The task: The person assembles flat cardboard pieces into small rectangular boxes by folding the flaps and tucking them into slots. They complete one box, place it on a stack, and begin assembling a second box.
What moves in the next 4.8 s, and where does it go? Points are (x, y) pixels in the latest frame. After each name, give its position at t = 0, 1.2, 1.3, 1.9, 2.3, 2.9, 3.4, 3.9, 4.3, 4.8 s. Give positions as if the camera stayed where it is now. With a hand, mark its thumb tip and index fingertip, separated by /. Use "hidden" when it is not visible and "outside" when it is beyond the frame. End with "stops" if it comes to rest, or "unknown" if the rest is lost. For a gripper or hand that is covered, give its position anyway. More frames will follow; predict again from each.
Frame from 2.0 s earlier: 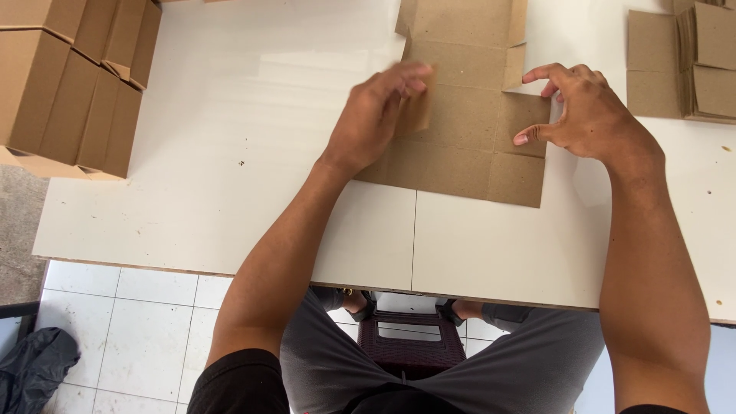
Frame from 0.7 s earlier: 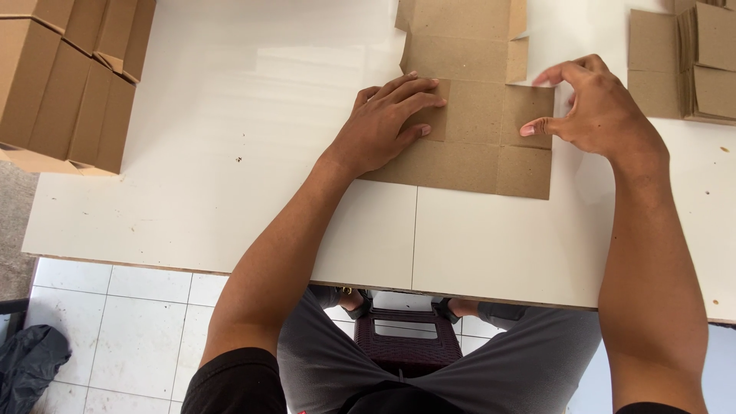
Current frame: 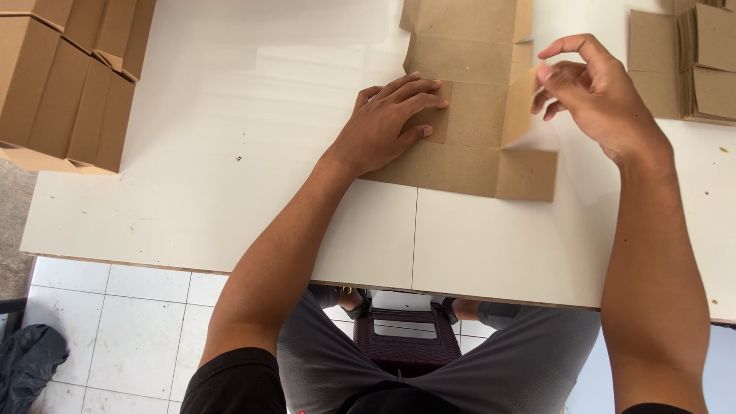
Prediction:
brown cardboard box blank: (462, 78) (451, 83) (451, 83) (448, 85) (447, 86) (447, 75) (460, 75) (457, 74) (470, 65) (468, 66)
left hand: (426, 127)/(445, 107) (388, 84)/(417, 62) (379, 82)/(414, 61) (420, 91)/(399, 107) (429, 115)/(429, 111) (395, 92)/(401, 83) (425, 104)/(429, 69) (401, 139)/(412, 70) (342, 73)/(355, 53) (399, 83)/(384, 112)
right hand: (542, 69)/(542, 61) (501, 86)/(487, 84) (529, 84)/(489, 81) (525, 78)/(536, 101) (446, 181)/(442, 135) (443, 160)/(435, 151) (441, 141)/(452, 89) (493, 143)/(509, 78) (607, 106)/(565, 82) (565, 65)/(559, 67)

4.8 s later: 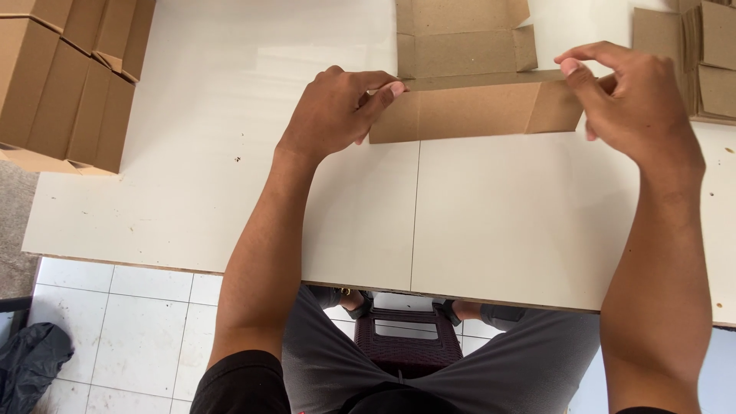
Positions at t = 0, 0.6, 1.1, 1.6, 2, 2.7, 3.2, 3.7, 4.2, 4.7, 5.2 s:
brown cardboard box blank: (467, 67) (464, 63) (465, 65) (464, 62) (464, 62) (462, 63) (461, 63) (461, 62) (464, 63) (459, 78) (456, 79)
left hand: (396, 84)/(382, 113) (417, 133)/(437, 81) (421, 125)/(426, 123) (426, 138)/(420, 111) (423, 125)/(410, 128) (443, 110)/(446, 84) (442, 113)/(444, 73) (384, 101)/(428, 66) (421, 86)/(447, 83) (374, 51)/(408, 98) (345, 57)/(357, 72)
right hand: (566, 65)/(560, 66) (504, 119)/(504, 98) (503, 128)/(512, 137) (496, 136)/(491, 117) (494, 130)/(492, 126) (469, 122)/(478, 105) (453, 119)/(473, 72) (515, 108)/(501, 65) (506, 99)/(485, 94) (535, 79)/(528, 131) (548, 90)/(569, 93)

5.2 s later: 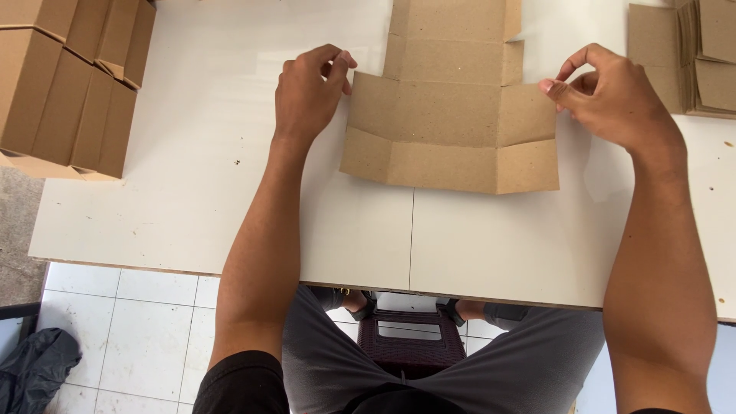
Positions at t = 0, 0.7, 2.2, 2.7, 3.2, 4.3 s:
brown cardboard box blank: (451, 77) (455, 79) (452, 105) (450, 100) (451, 94) (448, 139)
left hand: (340, 58)/(353, 73) (424, 142)/(426, 100) (389, 140)/(378, 90) (388, 115)/(404, 73) (411, 139)/(410, 93) (381, 72)/(386, 61)
right hand: (543, 87)/(563, 89) (485, 150)/(478, 91) (524, 83)/(529, 101) (493, 97)/(498, 86) (479, 103)/(487, 91) (521, 61)/(518, 72)

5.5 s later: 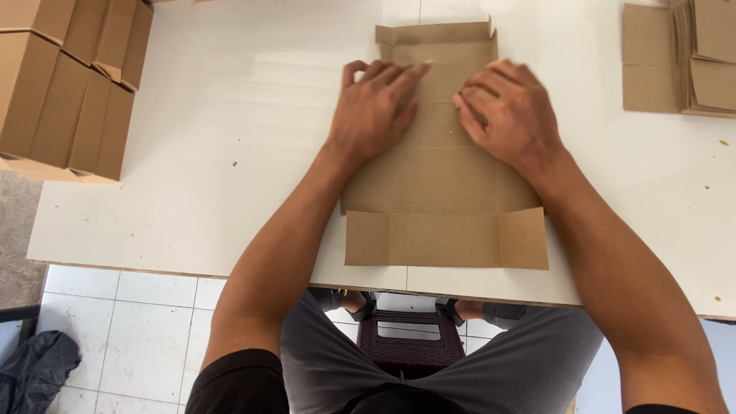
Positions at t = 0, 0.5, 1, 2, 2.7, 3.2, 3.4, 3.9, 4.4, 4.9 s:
brown cardboard box blank: (443, 144) (438, 166) (442, 171) (443, 172) (442, 173) (442, 173) (445, 174) (450, 196) stops
left hand: (417, 99)/(427, 60) (399, 98)/(412, 79) (394, 89)/(389, 50) (408, 88)/(406, 45) (424, 103)/(437, 72) (381, 101)/(386, 70) (362, 72)/(359, 69) (381, 79)/(387, 65) (414, 91)/(401, 78) (417, 110)/(412, 77)
right hand: (455, 98)/(461, 97) (486, 76)/(503, 96) (472, 90)/(471, 55) (470, 91)/(475, 39) (444, 110)/(437, 68) (461, 105)/(461, 69) (468, 100)/(466, 68) (493, 82)/(513, 48) (489, 85)/(505, 58) (479, 91)/(481, 83)

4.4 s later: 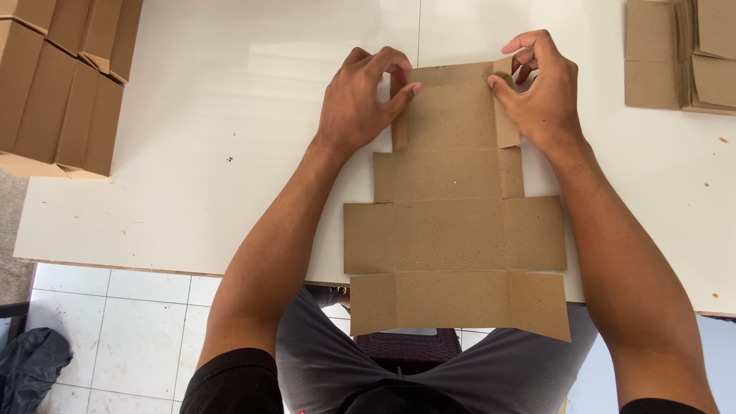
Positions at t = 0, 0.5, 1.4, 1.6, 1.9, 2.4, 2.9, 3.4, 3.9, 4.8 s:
brown cardboard box blank: (449, 195) (453, 195) (456, 124) (454, 96) (455, 81) (443, 103) (442, 101) (443, 101) (448, 102) (459, 104)
left hand: (416, 87)/(403, 74) (419, 106)/(414, 73) (413, 102)/(421, 106) (405, 103)/(413, 94) (413, 158)/(420, 87) (385, 94)/(389, 64) (343, 57)/(340, 19) (347, 52)/(343, 29) (320, 16)/(357, 8) (435, 66)/(426, 25)
right hand: (491, 81)/(509, 54) (481, 88)/(484, 79) (505, 70)/(530, 40) (515, 66)/(556, 54) (524, 74)/(573, 65) (522, 74)/(519, 62) (502, 95)/(501, 54) (503, 93)/(501, 53) (503, 93)/(502, 52) (495, 121)/(507, 53)

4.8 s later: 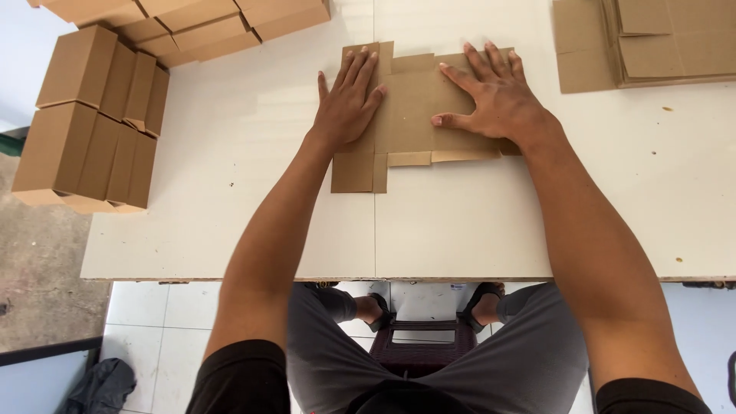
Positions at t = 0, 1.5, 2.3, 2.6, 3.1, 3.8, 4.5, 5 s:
brown cardboard box blank: (408, 113) (419, 93) (425, 126) (425, 128) (406, 107) (393, 98) (385, 86) (379, 92)
left hand: (381, 85)/(373, 55) (412, 151)/(426, 132) (438, 257)/(451, 232) (393, 227)/(411, 193) (407, 142)/(398, 137) (377, 108)/(378, 105) (305, 90)/(318, 85) (333, 97)/(337, 105)
right hand: (432, 121)/(441, 65) (446, 95)/(458, 65) (455, 83)/(461, 75) (448, 91)/(440, 79) (451, 77)/(441, 81) (409, 148)/(413, 99) (484, 51)/(465, 49) (441, 86)/(453, 76)

